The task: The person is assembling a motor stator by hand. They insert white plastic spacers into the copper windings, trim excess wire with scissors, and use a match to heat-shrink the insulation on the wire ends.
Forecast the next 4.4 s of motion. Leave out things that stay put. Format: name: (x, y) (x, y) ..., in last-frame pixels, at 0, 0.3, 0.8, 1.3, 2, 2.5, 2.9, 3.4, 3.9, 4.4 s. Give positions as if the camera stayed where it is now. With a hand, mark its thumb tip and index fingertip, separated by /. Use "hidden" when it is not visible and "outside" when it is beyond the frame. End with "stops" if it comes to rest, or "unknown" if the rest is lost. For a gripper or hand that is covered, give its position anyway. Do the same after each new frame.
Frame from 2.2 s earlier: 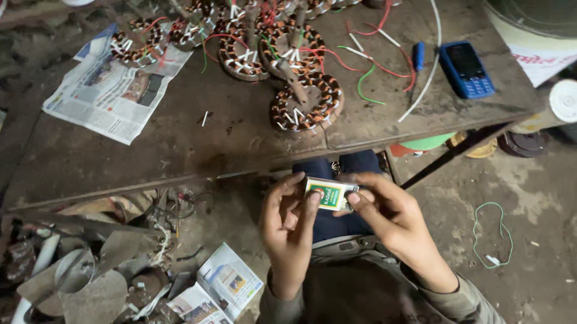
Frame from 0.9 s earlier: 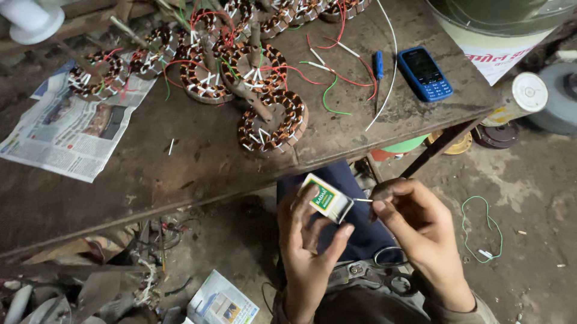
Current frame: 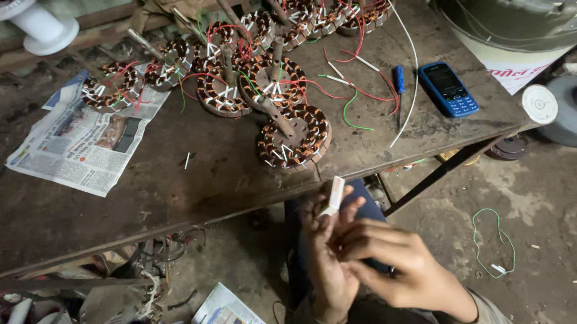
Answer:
green and white matchbox: (334, 196) (343, 200) (345, 216) (329, 222) (206, 180) stops
wooden matchstick: hidden hidden hidden hidden (317, 161) (331, 155) (335, 156) (334, 157) (375, 160) hidden
left hand: (325, 217)/(327, 190) (336, 223)/(336, 204) (344, 239)/(328, 221) (329, 245)/(311, 220) (289, 159)/(302, 141) (305, 146)/(319, 143) (306, 147)/(321, 145) (304, 148)/(320, 148) (281, 156)/(294, 146) (312, 180)/(295, 161)
right hand: (353, 266)/(352, 258) (354, 243)/(359, 233) (394, 227)/(413, 225) (394, 192)/(418, 195) (331, 160)/(349, 152) (330, 161)/(346, 152) (333, 162)/(348, 154) (333, 163)/(350, 157) (374, 166)/(393, 163) (403, 183)/(412, 175)

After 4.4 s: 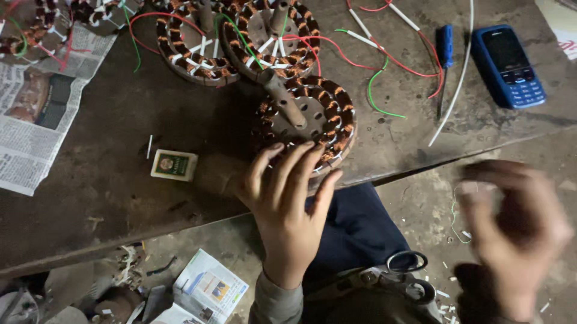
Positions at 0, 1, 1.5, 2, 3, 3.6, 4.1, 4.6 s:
copper-wound stator with shaft: (305, 124) (308, 130) (306, 128) (306, 131) (308, 127) (308, 128) (312, 130) (332, 141)
left hand: (337, 172)/(316, 148) (342, 185)/(336, 173) (340, 191)/(337, 172) (342, 195)/(337, 176) (344, 193)/(336, 183) (344, 190)/(338, 177) (342, 188)/(337, 176) (177, 202)/(169, 195)
right hand: (461, 184)/(475, 174) (370, 189)/(379, 182) (365, 188)/(374, 182) (363, 193)/(378, 185) (369, 192)/(381, 186) (358, 195)/(378, 186) (370, 194)/(382, 191) (414, 205)/(426, 210)

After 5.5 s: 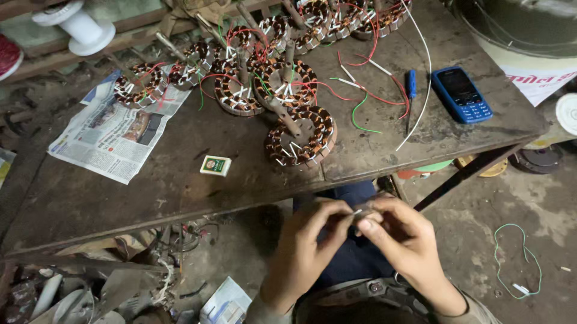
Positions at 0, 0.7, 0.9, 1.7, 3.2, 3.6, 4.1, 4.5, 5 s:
short white insulation sleeve: (358, 212) (346, 144) (346, 142) (342, 140) (337, 142) (325, 140) (324, 145) (321, 146) (326, 141)
left hand: (347, 219)/(344, 207) (324, 146)/(323, 138) (323, 145)/(324, 137) (324, 144)/(323, 135) (324, 147)/(326, 130) (323, 145)/(325, 132) (320, 143)/(321, 132) (316, 142)/(316, 134) (319, 145)/(319, 138)
right hand: (367, 225)/(367, 210) (349, 150)/(364, 144) (349, 149)/(363, 143) (345, 147)/(359, 140) (339, 150)/(352, 145) (335, 148)/(346, 147) (331, 152)/(336, 149) (328, 157)/(329, 147) (332, 152)/(334, 142)

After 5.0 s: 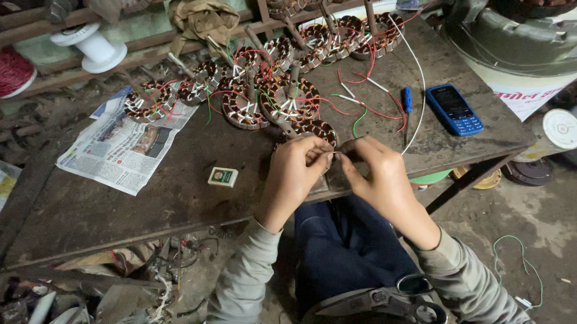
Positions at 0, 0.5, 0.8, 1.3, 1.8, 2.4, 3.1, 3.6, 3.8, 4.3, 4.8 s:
copper-wound stator with shaft: (306, 140) (306, 140) (306, 140) (306, 140) (306, 140) (311, 150) stops
left hand: (330, 156)/(330, 150) (329, 155)/(330, 147) (329, 160)/(331, 150) (328, 155)/(331, 150) (330, 158)/(333, 152) (329, 162)/(337, 154) (321, 162)/(331, 152) (325, 164)/(333, 158) (324, 165)/(333, 160) (328, 167)/(335, 152) (326, 175)/(331, 168)
right hand: (343, 162)/(345, 152) (342, 171)/(340, 158) (341, 165)/(342, 155) (339, 163)/(346, 154) (343, 164)/(350, 154) (344, 163)/(349, 149) (343, 167)/(351, 150) (344, 170)/(350, 151) (345, 171)/(349, 150) stops

